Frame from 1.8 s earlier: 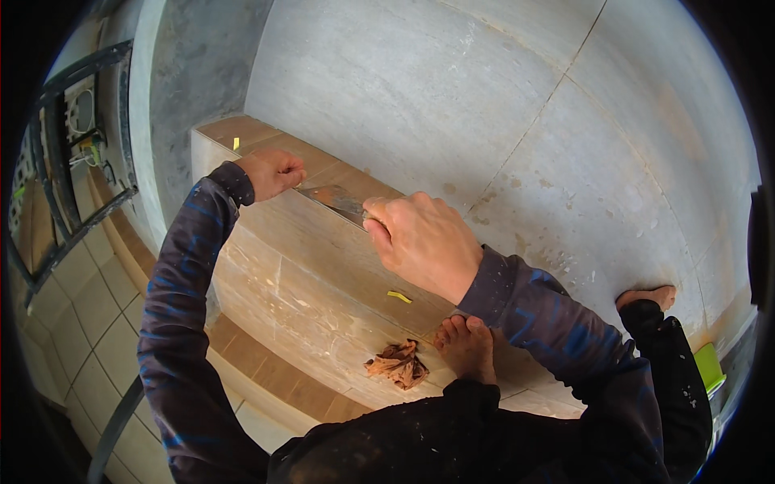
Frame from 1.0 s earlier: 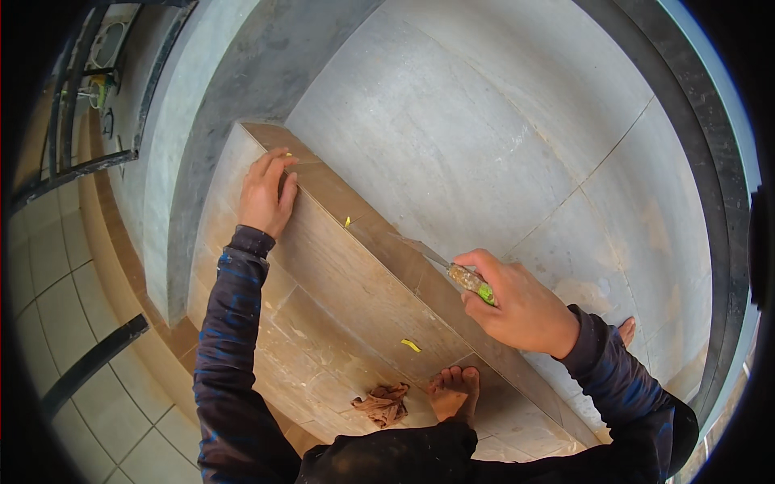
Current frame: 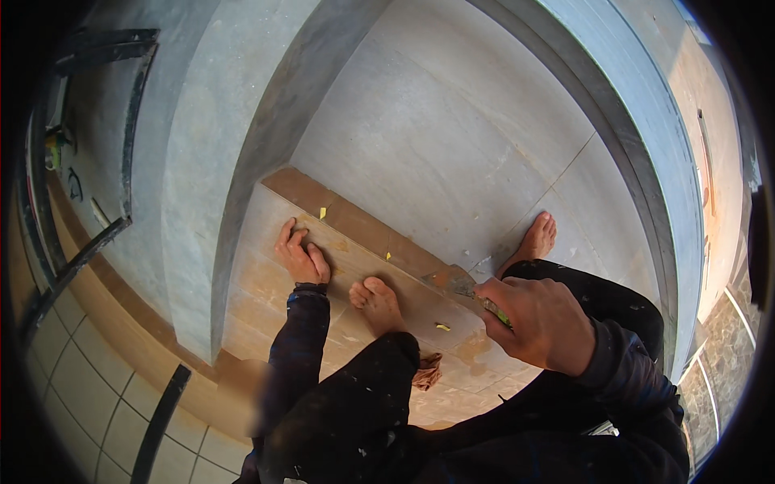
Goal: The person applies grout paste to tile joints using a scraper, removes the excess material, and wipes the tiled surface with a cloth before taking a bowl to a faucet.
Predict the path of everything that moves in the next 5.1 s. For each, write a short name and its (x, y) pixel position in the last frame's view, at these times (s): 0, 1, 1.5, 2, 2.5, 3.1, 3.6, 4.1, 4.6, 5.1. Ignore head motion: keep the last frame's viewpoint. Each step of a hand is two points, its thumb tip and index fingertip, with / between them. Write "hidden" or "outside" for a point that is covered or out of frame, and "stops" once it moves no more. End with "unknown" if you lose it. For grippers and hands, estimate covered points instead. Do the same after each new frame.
rusty metal scraper with green handle: (475, 294) (416, 306) (406, 296) (397, 290) (390, 294) (404, 291) (405, 289) (402, 288) (404, 285) (409, 290)
left hand: (310, 247)/(306, 232) (391, 256)/(381, 249) (388, 254)/(388, 254) stops
right hand: (492, 319)/(498, 301) (413, 336)/(422, 324) (401, 326)/(410, 313) (390, 322)/(400, 314) (384, 323)/(392, 320) (384, 310)/(392, 315) (387, 316)/(392, 312) (396, 322)/(402, 319) (397, 316)/(402, 317) (408, 320)/(415, 309)

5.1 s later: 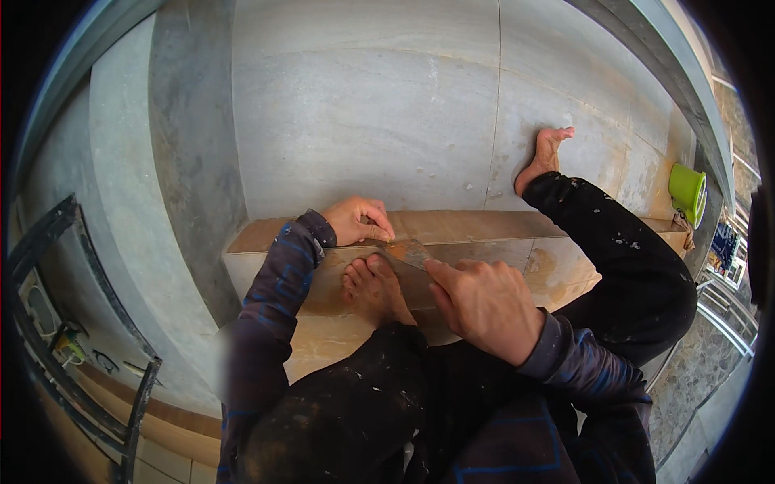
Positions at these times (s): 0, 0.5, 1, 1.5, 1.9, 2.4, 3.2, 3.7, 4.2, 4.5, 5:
rusty metal scraper with green handle: (421, 259) (374, 263) (329, 257) (331, 260) (347, 248) (380, 207) (345, 247) (335, 252) (302, 262) (310, 269) (295, 271)
small yellow tile spacer: hidden (300, 242) (304, 246) (303, 248) (302, 243) (297, 245) (302, 245) (305, 246) (314, 239) (325, 231) (322, 230)
left hand: (389, 238)/(391, 238) (295, 223)/(279, 231) (308, 236)/(292, 249) (304, 237)/(288, 247) (301, 234)/(284, 245) (300, 236)/(285, 244) (301, 236)/(287, 245) (306, 235)/(292, 242) (317, 230)/(310, 230) (325, 229)/(323, 220) (323, 228)/(319, 221)
right hand: (442, 292)/(442, 275) (411, 287)/(408, 266) (353, 282)/(357, 271) (357, 288)/(361, 274) (373, 270)/(374, 255) (399, 230)/(396, 213) (363, 268)/(377, 266) (355, 272)/(370, 266) (329, 289)/(332, 279) (319, 276)/(326, 274) (310, 278)/(314, 275)

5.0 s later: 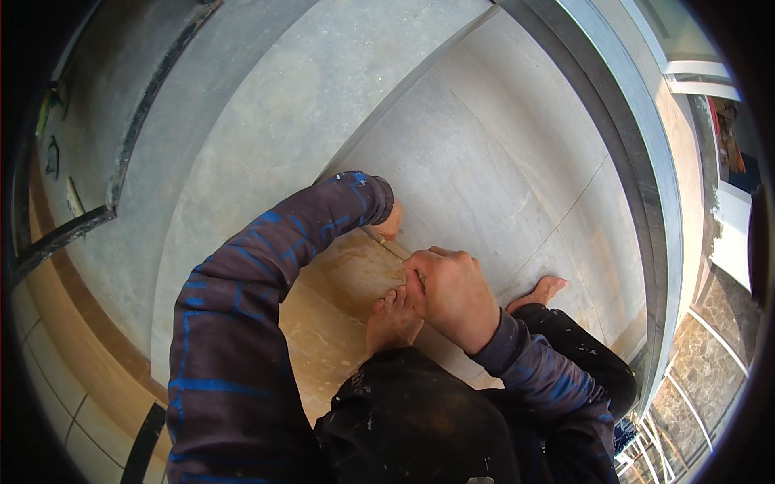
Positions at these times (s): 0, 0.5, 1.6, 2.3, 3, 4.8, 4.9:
rusty metal scraper with green handle: (402, 259) (406, 254) (415, 253) (405, 255) (440, 239) (475, 261) (503, 274)
left hand: (386, 239)/(380, 231) (388, 238)/(381, 231) (388, 238)/(384, 230) (387, 236)/(380, 229) (393, 218)/(379, 214) (378, 282)/(387, 270) (421, 277)/(428, 269)
right hand: (414, 274)/(416, 273) (418, 268)/(419, 266) (426, 269)/(428, 272) (425, 261)/(428, 263) (450, 257)/(450, 254) (492, 274)/(480, 262) (523, 299)/(514, 282)

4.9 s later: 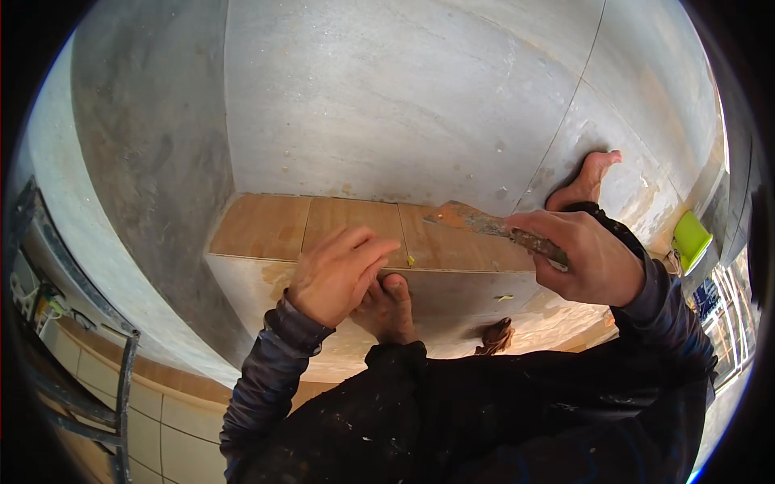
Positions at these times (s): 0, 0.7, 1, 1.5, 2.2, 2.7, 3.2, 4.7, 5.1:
rusty metal scraper with green handle: (496, 226) (469, 326) (463, 325) (453, 314) (452, 326) (439, 306) (470, 286) (534, 284) (517, 249)
small yellow tile spacer: (411, 260) (411, 260) (411, 260) (411, 260) (411, 260) (411, 260) (411, 260) (376, 168) hidden
left hand: (376, 265)/(382, 249) (398, 214)/(402, 206) (366, 191)/(371, 184) (357, 188)/(361, 180) (348, 184)/(352, 176) (344, 176)/(347, 168) (332, 173)/(336, 165) (367, 138)/(362, 151) (311, 297)/(306, 287)
right hand: (537, 265)/(518, 237) (483, 351)/(485, 341) (476, 345)/(484, 344) (466, 332)/(475, 335) (467, 339)/(473, 339) (460, 316)/(465, 314) (482, 300)/(485, 304) (546, 309)/(550, 291) (537, 304)/(538, 259)

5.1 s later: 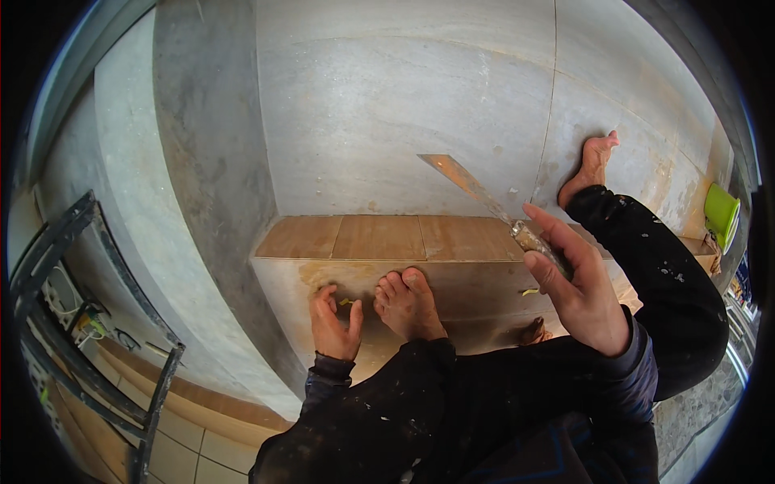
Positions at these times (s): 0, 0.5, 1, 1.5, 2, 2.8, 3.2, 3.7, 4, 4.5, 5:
rusty metal scraper with green handle: (501, 214) (450, 220) (384, 235) (311, 245) (310, 244) (559, 202) (496, 201) (651, 241) (682, 334) (634, 306) (562, 261)
left hand: (344, 300)/(339, 291) (351, 269)/(346, 270) (359, 260)/(350, 235) (329, 287)/(306, 273) (328, 278)/(298, 260) (316, 269)/(305, 249) (354, 271)/(349, 248) (390, 263)/(391, 247) (467, 267)/(472, 250) (436, 244)/(443, 230) (358, 236)/(360, 226)
right hand: (530, 260)/(526, 223) (493, 259)/(468, 239) (424, 262)/(413, 254) (335, 259)/(334, 239) (331, 255)/(331, 238) (592, 228)/(592, 217) (526, 226)/(526, 208) (663, 280)/(662, 264) (676, 371)/(678, 350) (634, 333)/(643, 321) (587, 279)/(590, 270)

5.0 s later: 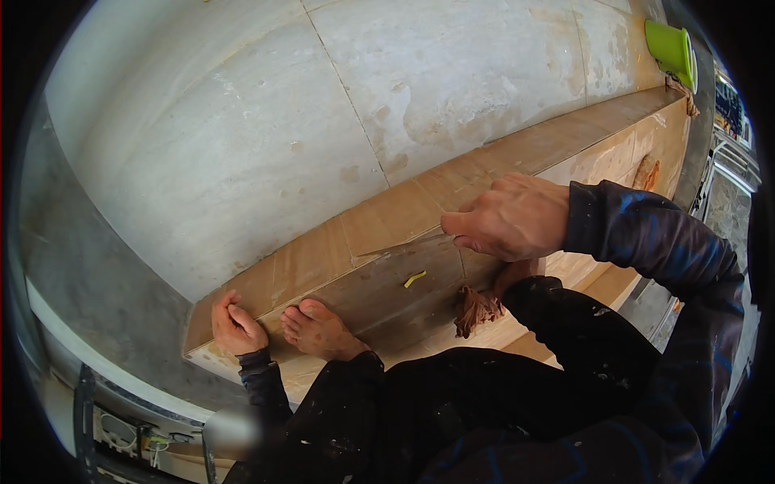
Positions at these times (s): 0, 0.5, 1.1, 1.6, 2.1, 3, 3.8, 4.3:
rusty metal scraper with green handle: (418, 240) (494, 201) (384, 227) (389, 240) (397, 234) (398, 222) (608, 133) (529, 38)
left hand: (231, 306)/(232, 293) (233, 303)/(237, 295) (295, 391)/(278, 391) (310, 302)/(287, 306) (298, 303)/(283, 305) (302, 313)/(289, 308) (457, 319)/(445, 312) (467, 315)/(444, 311)
right hand: (468, 244)/(471, 228) (528, 204)/(532, 192) (413, 225)/(417, 210) (420, 235)/(426, 221) (428, 227)/(438, 214) (430, 217)/(436, 200) (625, 137)/(625, 131) (568, 72)/(542, 55)

